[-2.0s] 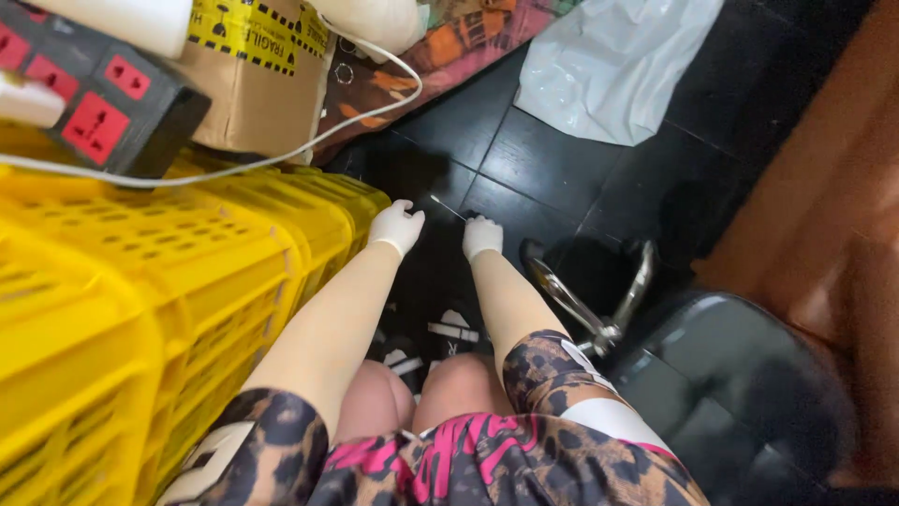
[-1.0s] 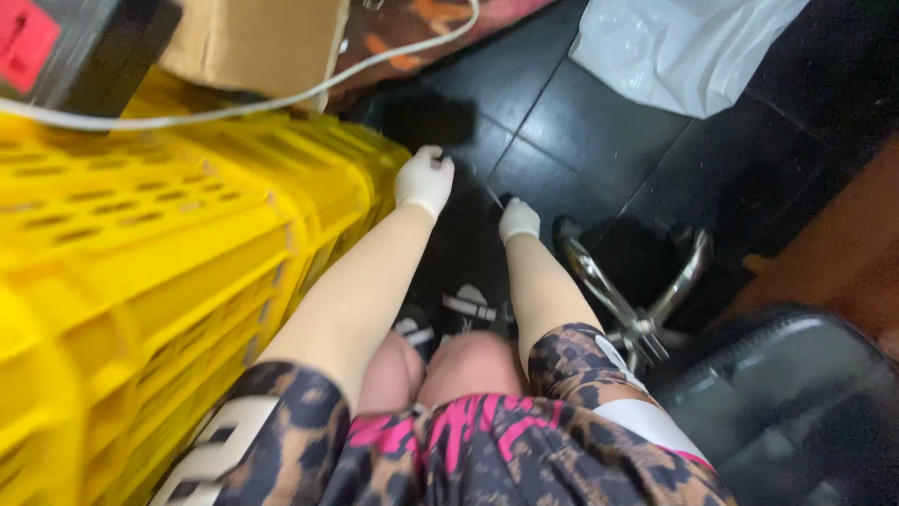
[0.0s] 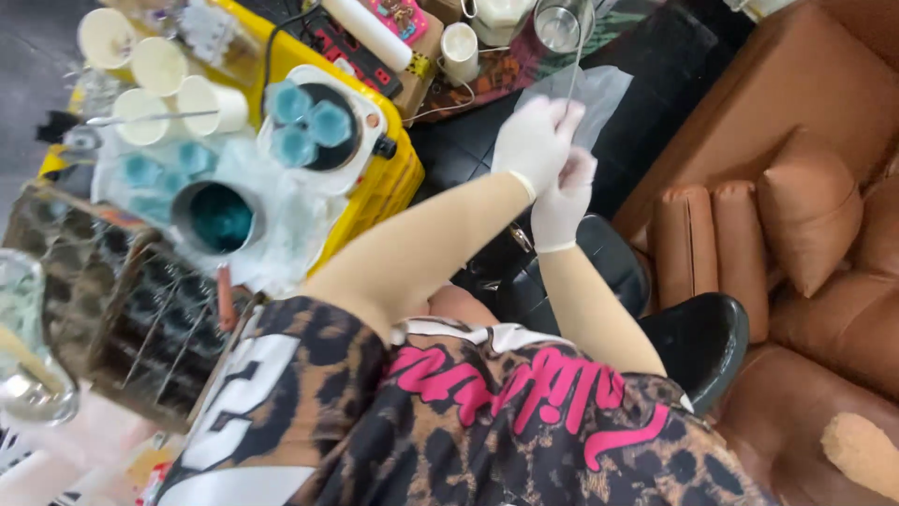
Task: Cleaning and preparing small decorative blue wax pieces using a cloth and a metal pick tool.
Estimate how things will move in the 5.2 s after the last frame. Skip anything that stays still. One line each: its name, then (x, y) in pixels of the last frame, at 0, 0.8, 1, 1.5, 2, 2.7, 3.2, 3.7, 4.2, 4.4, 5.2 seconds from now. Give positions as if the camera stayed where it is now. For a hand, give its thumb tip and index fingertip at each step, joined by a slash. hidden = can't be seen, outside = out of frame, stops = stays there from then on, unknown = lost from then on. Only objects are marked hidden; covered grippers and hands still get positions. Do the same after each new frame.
long thin metal pick tool: (573, 82) (127, 416) outside outside outside outside outside outside outside outside outside
left hand: (579, 111)/(571, 119) (69, 386)/(170, 362) outside (52, 293)/(1, 302) (119, 219)/(101, 222) outside outside outside (149, 37)/(212, 12) (71, 54)/(141, 22) (132, 157)/(126, 139)
right hand: (541, 156)/(561, 147) (187, 429)/(147, 459) (40, 475)/(41, 496) outside outside unknown

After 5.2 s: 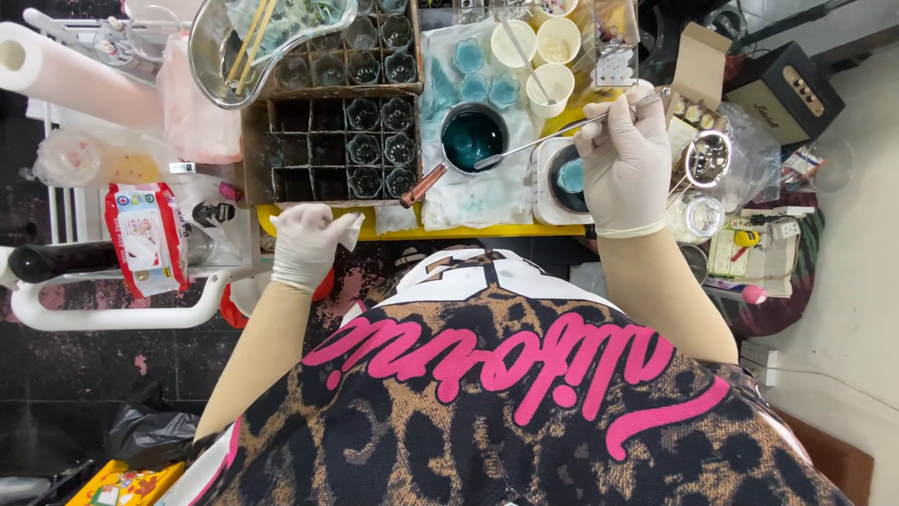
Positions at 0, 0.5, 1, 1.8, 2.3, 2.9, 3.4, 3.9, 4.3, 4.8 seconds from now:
long thin metal pick tool: (569, 129) (615, 126) (576, 163) (552, 190) (528, 190) (533, 209) (547, 223) (563, 208) (587, 219) (748, 241)
left hand: (343, 228)/(354, 220) (354, 244)/(344, 222) (354, 215)/(348, 196) (463, 198)/(442, 199) (471, 204)/(456, 202) (472, 208)/(457, 207) (471, 211)/(457, 206) (472, 211)/(459, 206) (477, 211)/(460, 207) (529, 213)/(530, 180)
right hand: (625, 100)/(630, 97) (665, 111)/(676, 107) (604, 159)/(618, 156) (554, 198)/(562, 198) (534, 192)/(542, 195) (536, 235)/(540, 238) (556, 241)/(564, 245) (571, 218)/(582, 226) (596, 230)/(610, 237) (762, 242)/(790, 257)

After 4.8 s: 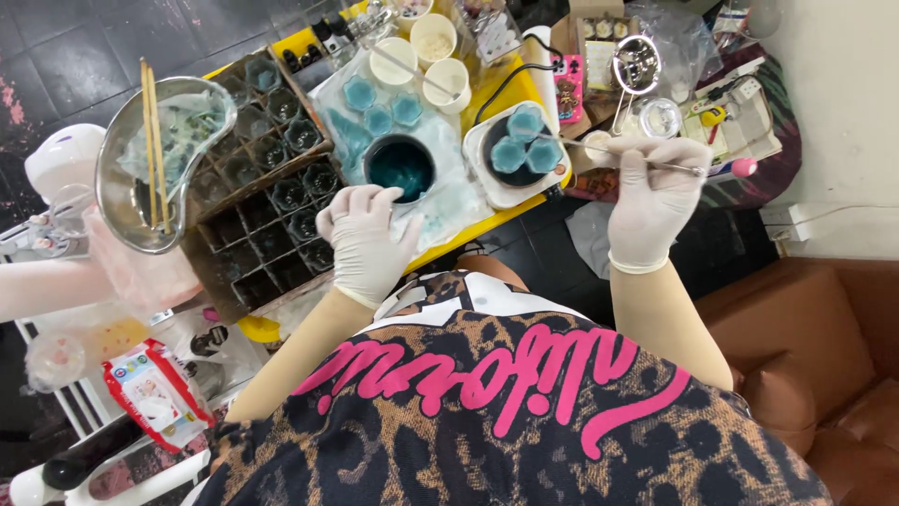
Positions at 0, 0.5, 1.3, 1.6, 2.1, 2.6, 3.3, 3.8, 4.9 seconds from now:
long thin metal pick tool: (618, 155) (574, 118) (533, 139) (526, 137) (528, 143) (541, 126) (494, 155) (480, 147) (480, 156)
blue flower-shaped wax piece: (508, 155) (508, 155) (508, 155) (493, 157) (491, 156) (477, 158) (453, 184) (438, 183) (426, 176)
left hand: (419, 222)/(401, 193) (499, 182)/(481, 135) (506, 179)/(478, 153) (504, 179)/(478, 152) (505, 178)/(478, 151) (488, 173)/(467, 142) (466, 206)/(441, 169) (447, 210)/(428, 165) (438, 183)/(408, 170)
right hand: (630, 149)/(660, 152) (576, 118)/(595, 100) (522, 142)/(530, 132) (514, 143)/(524, 133) (515, 148)/(521, 140) (537, 127)/(547, 121) (510, 149)/(523, 151) (500, 138)/(511, 139) (499, 150)/(515, 155)

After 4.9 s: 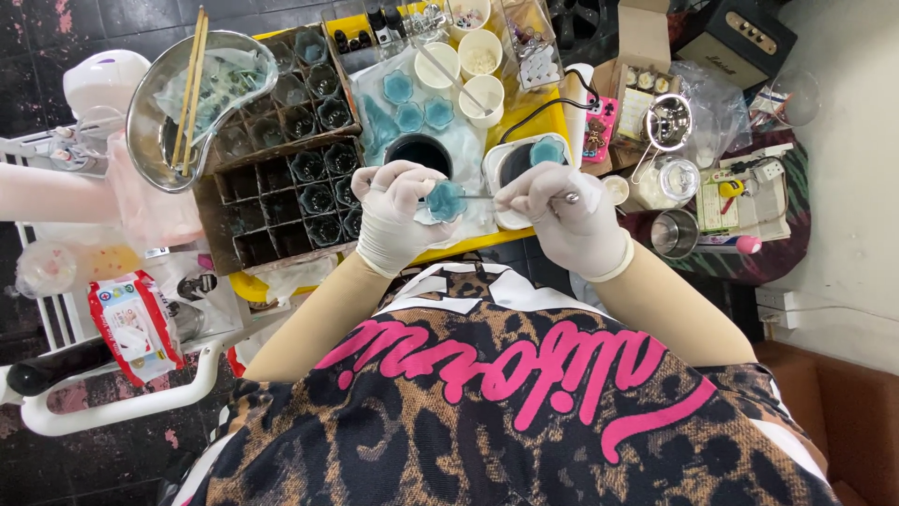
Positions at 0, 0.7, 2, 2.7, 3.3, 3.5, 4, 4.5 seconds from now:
long thin metal pick tool: (503, 197) (490, 200) (464, 188) (467, 203) (466, 215) (477, 173) (490, 146) (498, 144)
blue flower-shaped wax piece: (445, 201) (440, 191) (431, 189) (428, 190) (430, 186) (422, 180) hidden hidden
left hand: (454, 210)/(430, 192) (451, 201)/(426, 182) (447, 205)/(413, 180) (441, 204)/(416, 178) (445, 207)/(417, 177) (430, 197)/(412, 162) (404, 182)/(410, 142) (402, 166)/(415, 137)
right hand: (522, 195)/(536, 204) (504, 196)/(519, 198) (450, 199)/(479, 186) (457, 211)/(483, 201) (457, 233)/(477, 222) (466, 181)/(494, 175) (504, 129)/(518, 131) (515, 129)/(525, 135)

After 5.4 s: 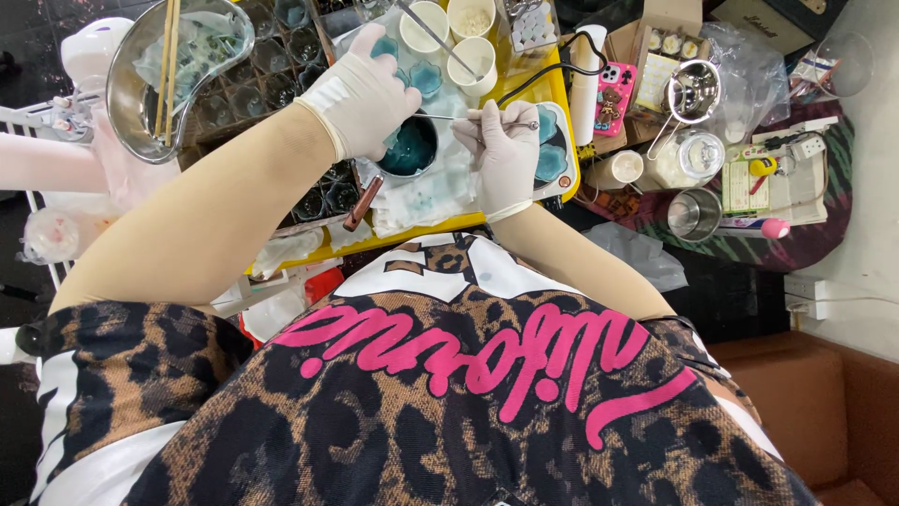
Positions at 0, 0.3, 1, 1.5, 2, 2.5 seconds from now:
long thin metal pick tool: (475, 119) (475, 122) (473, 125) (464, 144) (473, 134) (465, 143)
left hand: (374, 150)/(386, 105) (367, 141)/(380, 98) (377, 131)/(390, 108) (378, 148)/(389, 108) (380, 140)/(391, 111) (376, 137)/(392, 110)
right hand: (493, 105)/(504, 115) (509, 103)/(518, 116) (488, 111)/(504, 120) (478, 134)/(496, 142) (487, 120)/(502, 130) (478, 129)/(495, 137)

